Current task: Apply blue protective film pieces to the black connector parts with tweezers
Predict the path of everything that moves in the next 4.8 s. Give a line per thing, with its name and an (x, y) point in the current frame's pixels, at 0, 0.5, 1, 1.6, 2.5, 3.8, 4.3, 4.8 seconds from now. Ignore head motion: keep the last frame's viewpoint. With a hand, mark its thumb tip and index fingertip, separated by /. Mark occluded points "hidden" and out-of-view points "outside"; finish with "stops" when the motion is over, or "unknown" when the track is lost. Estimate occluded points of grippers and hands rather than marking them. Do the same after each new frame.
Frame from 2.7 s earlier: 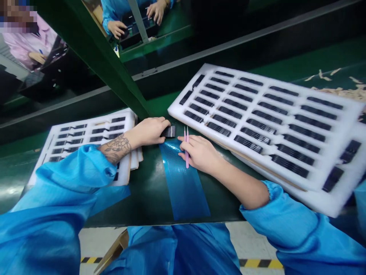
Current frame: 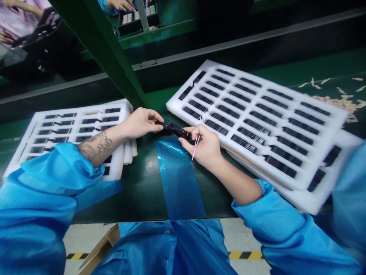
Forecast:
pink tweezers: (197, 143) (190, 155) (187, 151) (186, 145) (212, 151) stops
blue protective film sheet: (180, 180) (180, 180) (180, 180) (180, 180) (183, 175) stops
small stack of black connector parts: (182, 133) (171, 151) (167, 144) (174, 147) (172, 142) stops
left hand: (163, 129)/(163, 124) (177, 157)/(172, 140) (166, 145)/(164, 138) (172, 151)/(173, 143) (184, 162)/(183, 151) (183, 157)/(182, 153) stops
right hand: (181, 140)/(194, 142) (174, 155)/(183, 163) (181, 156)/(183, 154) (177, 154)/(183, 151) (193, 154)/(192, 149) (191, 156)/(191, 153) stops

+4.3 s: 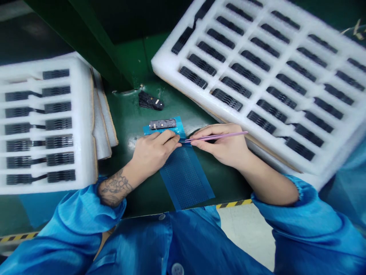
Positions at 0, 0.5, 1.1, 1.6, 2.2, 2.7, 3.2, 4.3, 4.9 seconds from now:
pink tweezers: (216, 137) (216, 137) (216, 137) (217, 137) (215, 130) (216, 128) (215, 128) (190, 144) (218, 134)
small stack of black connector parts: (163, 125) (163, 125) (163, 125) (163, 125) (165, 125) (173, 135) (173, 135) (172, 142) (172, 132)
black connector part: (163, 124) (163, 124) (163, 124) (163, 124) (165, 124) (173, 133) (173, 133) (174, 139) (161, 116)
left hand: (179, 144)/(177, 138) (179, 143)/(177, 138) (179, 143)/(177, 138) (179, 144)/(177, 138) (164, 134)/(162, 125) (169, 142)/(169, 139) (169, 142)/(169, 140) (170, 146)/(170, 142) (163, 140)/(165, 138)
right hand: (191, 143)/(191, 140) (191, 143)/(191, 140) (190, 143)/(191, 141) (191, 142)/(192, 141) (187, 132)/(191, 132) (189, 127)/(194, 129) (188, 128)/(192, 129) (179, 147)/(177, 146) (203, 134)/(187, 118)

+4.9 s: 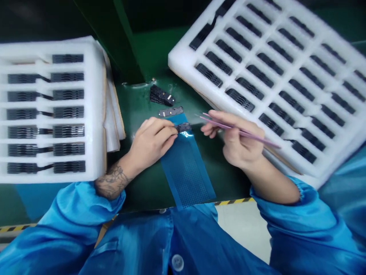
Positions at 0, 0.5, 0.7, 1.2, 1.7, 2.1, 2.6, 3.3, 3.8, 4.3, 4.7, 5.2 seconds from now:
pink tweezers: (238, 131) (223, 134) (222, 132) (221, 133) (220, 133) (227, 128) (227, 123) (227, 123) (226, 123) (226, 124) (234, 125) (217, 128)
black connector part: (181, 128) (178, 126) (179, 127) (180, 128) (179, 128) (181, 129) (184, 128) (185, 128) (185, 128) (185, 128) (185, 129) (196, 118)
left hand: (174, 136)/(176, 133) (182, 144)/(183, 133) (182, 141)/(183, 134) (182, 141)/(183, 136) (183, 141)/(183, 135) (183, 147)/(183, 136) (178, 136)/(181, 133) (178, 136)/(181, 132) (178, 136)/(182, 132) (178, 135)/(181, 133) (178, 136)/(181, 134) (177, 139)/(176, 140)
right hand: (223, 130)/(205, 113) (200, 144)/(198, 134) (198, 139)/(197, 132) (196, 139)/(196, 134) (196, 138)/(196, 135) (203, 131)/(203, 131) (203, 120)/(204, 122) (202, 120)/(203, 123) (202, 120)/(202, 123) (201, 121)/(202, 124) (216, 120)/(207, 118) (200, 127)/(197, 127)

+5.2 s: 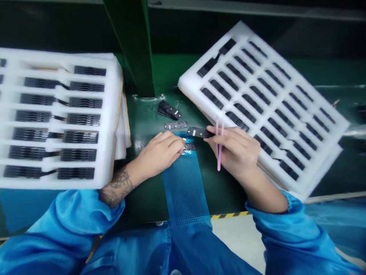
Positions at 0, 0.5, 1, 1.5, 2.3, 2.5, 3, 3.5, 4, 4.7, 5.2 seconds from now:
pink tweezers: (220, 144) (236, 148) (225, 147) (223, 147) (223, 148) (224, 146) (227, 142) (227, 142) (225, 141) (202, 150) (220, 141)
blue protective film sheet: (185, 180) (185, 180) (192, 171) (192, 171) (191, 171) (191, 171) (184, 177) stops
black connector part: (200, 133) (179, 124) stops
black connector part: (188, 146) (187, 141) (184, 139) (184, 140) (184, 140) (184, 141) (184, 143) (185, 143) (184, 142) (185, 147) (198, 132)
left hand: (182, 151)/(180, 151) (182, 149)/(185, 146) (187, 154)/(188, 145) (187, 153)/(188, 147) (188, 153)/(188, 148) (188, 154)/(188, 148) (187, 155)/(188, 149) (186, 154)/(188, 150) (186, 154)/(188, 150) (185, 155)/(187, 154) (184, 152)/(183, 152)
right hand: (204, 142)/(202, 141) (232, 144)/(216, 132) (204, 153)/(205, 148) (201, 151)/(202, 147) (201, 151)/(203, 148) (202, 148)/(205, 146) (206, 139)/(206, 140) (205, 138)/(205, 140) (204, 138)/(205, 140) (192, 156)/(191, 153) (203, 140)/(205, 141)

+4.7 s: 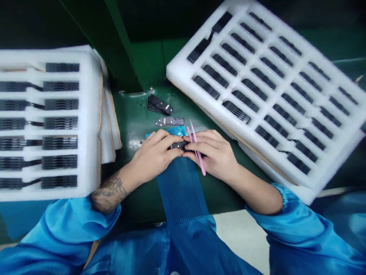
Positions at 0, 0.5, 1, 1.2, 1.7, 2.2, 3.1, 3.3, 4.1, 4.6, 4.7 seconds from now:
pink tweezers: (197, 148) (214, 137) (225, 146) (223, 141) (221, 141) (219, 140) (219, 140) (219, 140) (220, 141) (225, 136) (224, 135)
blue protective film sheet: (180, 177) (180, 177) (180, 177) (183, 171) (184, 169) (183, 169) (184, 169) (184, 169) (184, 169) (180, 172) (180, 172)
small stack of black connector parts: (177, 146) (182, 146) (179, 140) stops
black connector part: (180, 145) (192, 128) (172, 120) stops
black connector part: hidden (185, 144) (180, 139) (179, 137) (179, 137) stops
left hand: (180, 154)/(182, 152) (177, 150)/(177, 151) (175, 148)/(182, 145) (179, 152)/(182, 146) (183, 151)/(184, 145) (183, 150)/(183, 147) (182, 149)/(183, 148) (182, 149)/(182, 148) (183, 149)/(183, 148) (182, 153)/(182, 148) (182, 152)/(182, 148)
right hand: (186, 155)/(185, 151) (197, 137)/(198, 139) (225, 142)/(204, 135) (204, 148)/(200, 144) (201, 148)/(201, 140) (200, 146)/(200, 141) (200, 146)/(200, 141) (200, 146)/(201, 142) (201, 146)/(201, 142) (203, 134)/(205, 133) (202, 134)/(205, 133)

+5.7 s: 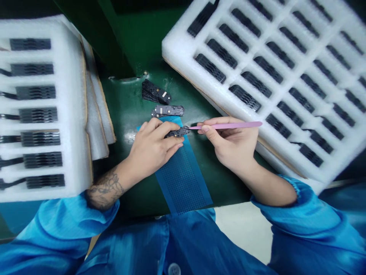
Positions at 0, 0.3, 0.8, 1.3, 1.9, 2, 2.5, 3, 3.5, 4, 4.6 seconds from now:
pink tweezers: (226, 126) (226, 126) (233, 137) (220, 138) (231, 136) (238, 138) (234, 138) (222, 131) stops
black connector part: (179, 131) (180, 131) (180, 135) (194, 133) (169, 109) stops
left hand: (181, 143)/(181, 141) (181, 144)/(181, 141) (179, 144)/(182, 144) (177, 142)/(175, 140) (174, 140)/(182, 138) (175, 141)/(182, 138) (182, 142)/(182, 135) stops
right hand: (202, 126)/(202, 125) (202, 126)/(203, 125) (212, 135)/(206, 127) (200, 143)/(205, 150) (226, 139)/(201, 119) (238, 136)/(213, 132) (203, 149)/(201, 140) (196, 138)/(196, 134) stops

